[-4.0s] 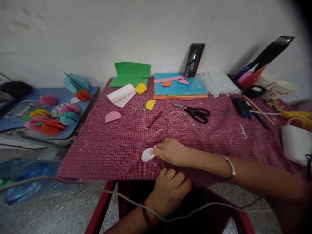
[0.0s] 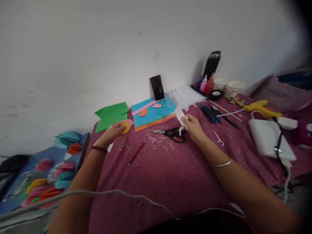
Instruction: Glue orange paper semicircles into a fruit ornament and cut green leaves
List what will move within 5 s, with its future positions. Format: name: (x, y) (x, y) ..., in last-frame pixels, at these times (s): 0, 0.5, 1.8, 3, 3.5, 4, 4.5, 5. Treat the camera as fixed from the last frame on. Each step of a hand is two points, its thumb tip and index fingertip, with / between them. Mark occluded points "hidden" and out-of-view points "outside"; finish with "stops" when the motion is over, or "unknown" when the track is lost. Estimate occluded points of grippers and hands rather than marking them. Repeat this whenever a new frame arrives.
crumpled white tissue: (180, 116) (184, 113) (185, 113) (210, 145) (173, 139) (149, 146) (167, 152) (181, 126)
black-handled scissors: (171, 134) (173, 133) (160, 109) stops
red pencil: (137, 153) (137, 153) (137, 153) (244, 214) (247, 214) (248, 218) (254, 217) (250, 224)
right hand: (180, 118)/(182, 120) (185, 114)/(185, 117) (187, 114)/(187, 117) (214, 145)/(214, 143) (175, 141)/(176, 142) (154, 143)/(155, 144) (167, 150)/(167, 151) (181, 123)/(182, 123)

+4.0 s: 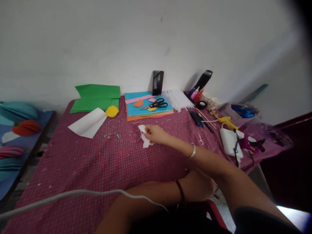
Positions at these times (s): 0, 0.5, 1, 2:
crumpled white tissue: (144, 136) (159, 144) (175, 123) (171, 115)
red pencil: (215, 196) (218, 194) (216, 199) (212, 180)
left hand: (213, 185)/(211, 186) (212, 184)/(209, 186) (210, 190)/(206, 192) (210, 176)/(210, 169)
right hand: (150, 133)/(150, 134) (159, 142)/(160, 143) (175, 119)/(176, 120) (171, 116)/(169, 116)

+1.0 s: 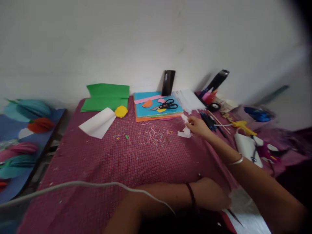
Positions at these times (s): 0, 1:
crumpled white tissue: (185, 127) (182, 118)
red pencil: (233, 215) (228, 193)
left hand: (225, 204)/(219, 205) (226, 189)/(224, 180)
right hand: (186, 123)/(186, 124) (182, 120)/(179, 119)

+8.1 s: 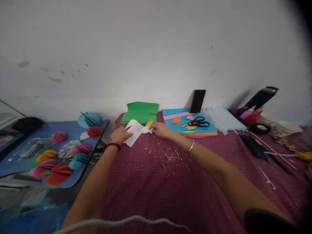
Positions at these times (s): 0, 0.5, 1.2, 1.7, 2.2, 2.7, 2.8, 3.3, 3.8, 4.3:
crumpled white tissue: (147, 130) (142, 137) (137, 120) (144, 133) (147, 142) (140, 143) (132, 134) (151, 149) (130, 133) (154, 126)
red pencil: (127, 129) (121, 133) (119, 133) (127, 122) stops
folded white paper sheet: (133, 131) (123, 132) (122, 128) (132, 120) stops
left hand: (130, 134)/(124, 132) (121, 138)/(115, 134) (120, 136)/(115, 133) (124, 122)/(124, 121) stops
right hand: (153, 130)/(149, 130) (150, 138)/(145, 139) (143, 120)/(139, 122) (148, 130)/(145, 133) (152, 138)/(149, 143) (142, 137)/(139, 142) (138, 132)/(132, 135) (153, 142)/(152, 148) (134, 131)/(134, 135) (159, 126)/(155, 127)

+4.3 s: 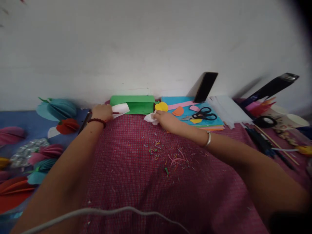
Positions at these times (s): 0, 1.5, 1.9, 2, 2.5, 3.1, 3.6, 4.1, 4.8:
crumpled white tissue: (151, 118) (165, 154) (158, 148) (140, 161) (154, 153) (177, 133) (158, 149) (176, 141) (169, 112)
red pencil: (115, 113) (115, 113) (122, 131) (129, 155) (122, 162) stops
folded white paper sheet: (120, 109) (120, 109) (126, 124) (134, 146) (127, 150) stops
left hand: (111, 114)/(108, 110) (112, 114)/(108, 110) (124, 138)/(115, 130) (127, 160)/(121, 151) (115, 165)/(113, 158) (117, 164)/(112, 158) (116, 163)/(112, 158) (117, 164)/(112, 158) (119, 163)/(113, 158)
right hand: (158, 119)/(153, 120) (173, 150)/(168, 157) (168, 154)/(161, 151) (147, 169)/(140, 162) (164, 160)/(160, 154) (181, 138)/(178, 133) (164, 148)/(161, 151) (184, 143)/(179, 145) (172, 119)/(170, 112)

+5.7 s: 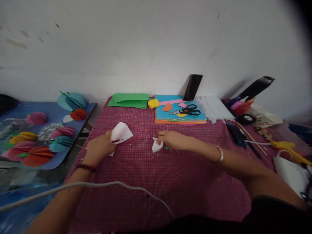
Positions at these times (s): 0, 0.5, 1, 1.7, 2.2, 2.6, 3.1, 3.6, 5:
crumpled white tissue: (157, 145) (166, 133) (209, 136) (204, 134) (211, 140) (210, 142) (210, 142) (214, 144) (213, 157)
red pencil: (115, 141) (112, 136) (132, 105) (134, 95) (156, 140) (144, 143) (131, 137) (145, 145) (156, 158)
folded white paper sheet: (121, 134) (120, 131) (138, 99) (139, 97) (136, 99) stops
left hand: (113, 141)/(110, 137) (113, 139)/(109, 132) (132, 106)/(127, 101) (131, 97)/(133, 93) (159, 139)/(153, 142) (147, 141)/(144, 143) (136, 135)/(132, 144) (149, 142)/(150, 140) (170, 159)/(167, 175)
right hand: (162, 137)/(158, 140) (174, 135)/(169, 136) (209, 137)/(207, 137) (203, 141)/(203, 135) (211, 136)/(210, 138) (211, 135)/(212, 138) (209, 136)/(209, 137) (210, 139)/(211, 137) (200, 158)/(195, 154)

